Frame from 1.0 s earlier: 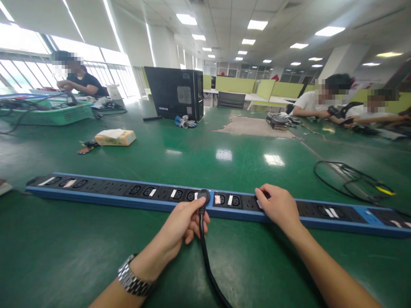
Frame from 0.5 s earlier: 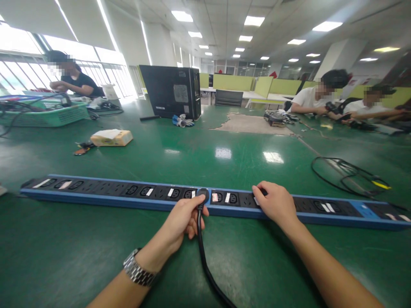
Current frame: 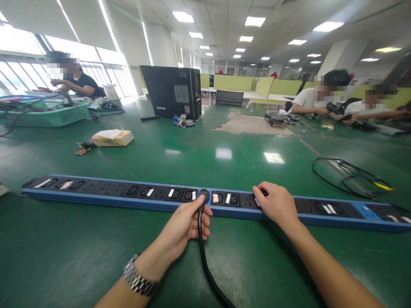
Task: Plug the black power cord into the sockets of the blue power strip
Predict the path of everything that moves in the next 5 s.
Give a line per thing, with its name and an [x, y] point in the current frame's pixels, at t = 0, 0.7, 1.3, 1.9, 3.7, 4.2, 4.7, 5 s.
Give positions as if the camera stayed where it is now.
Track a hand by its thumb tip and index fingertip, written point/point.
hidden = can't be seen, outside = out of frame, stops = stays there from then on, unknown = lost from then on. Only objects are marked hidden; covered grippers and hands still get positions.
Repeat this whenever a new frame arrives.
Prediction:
black power cord with plug: [202, 246] [160, 245] [124, 243] [132, 247] [42, 258] [45, 252] [52, 242] [124, 236]

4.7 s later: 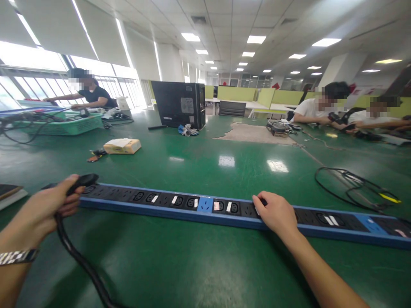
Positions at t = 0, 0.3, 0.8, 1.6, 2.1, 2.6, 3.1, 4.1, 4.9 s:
black power cord with plug: [66, 242] [132, 238] [187, 245] [200, 245] [200, 240] [262, 242] [275, 249] [263, 254] [266, 253]
left hand: [82, 172]/[80, 191] [141, 172]/[146, 189] [203, 197]/[203, 219] [206, 195]/[197, 206] [199, 193]/[197, 196] stops
right hand: [256, 196]/[259, 204] [257, 196]/[259, 204] [257, 196]/[259, 205] [248, 201]/[247, 204] [200, 198]/[208, 200] [244, 187]/[243, 191] [253, 197]/[252, 202] [248, 199]/[247, 202] [249, 201]/[248, 204]

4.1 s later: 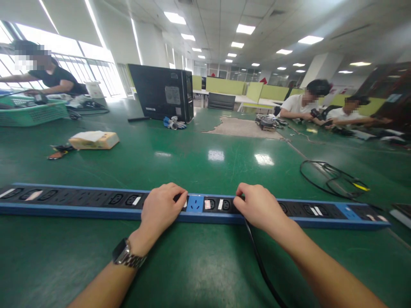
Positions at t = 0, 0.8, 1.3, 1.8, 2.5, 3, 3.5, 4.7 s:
black power cord with plug: [256, 252] [259, 250] [256, 251] hidden hidden [334, 251] [388, 252] [385, 247]

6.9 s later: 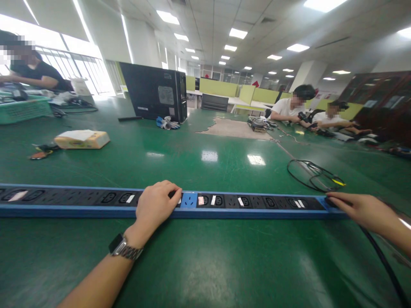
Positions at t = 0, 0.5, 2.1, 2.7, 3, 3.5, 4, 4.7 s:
black power cord with plug: [374, 244] [369, 245] [357, 239] [325, 237] [323, 241] [313, 241] [259, 239] [250, 244]
right hand: [335, 199]/[330, 195] [322, 198]/[318, 196] [320, 201]/[316, 199] [290, 196]/[287, 196] [285, 197]/[283, 198] [286, 196]/[286, 197] [237, 193]/[237, 196] [229, 194]/[230, 198]

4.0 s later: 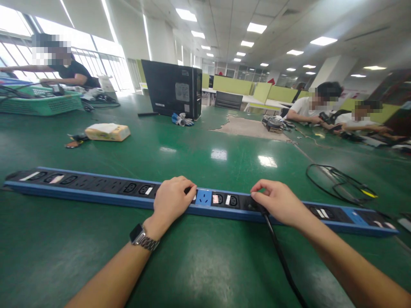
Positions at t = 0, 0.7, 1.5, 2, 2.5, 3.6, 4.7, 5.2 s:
black power cord with plug: [277, 246] [266, 249] [263, 241] [216, 237] [184, 244] [198, 244] [125, 247] [133, 243]
left hand: [196, 186]/[194, 191] [194, 186]/[194, 191] [258, 206]/[264, 222] [215, 168]/[221, 192] [200, 194]/[202, 210] [197, 190]/[202, 207] [151, 190]/[150, 207] [158, 189]/[154, 211]
right hand: [253, 194]/[253, 198] [245, 195]/[245, 199] [257, 197]/[255, 198] stops

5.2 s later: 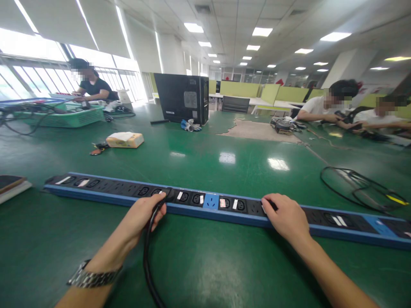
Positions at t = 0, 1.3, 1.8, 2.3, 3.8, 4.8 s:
black power cord with plug: [146, 243] [87, 248] [45, 257] [49, 257] [63, 253] [134, 246]
left hand: [168, 193]/[165, 213] [62, 179]/[65, 191] [91, 186]/[83, 199] [92, 178]/[84, 189] [101, 178]/[95, 193] [148, 186]/[150, 199]

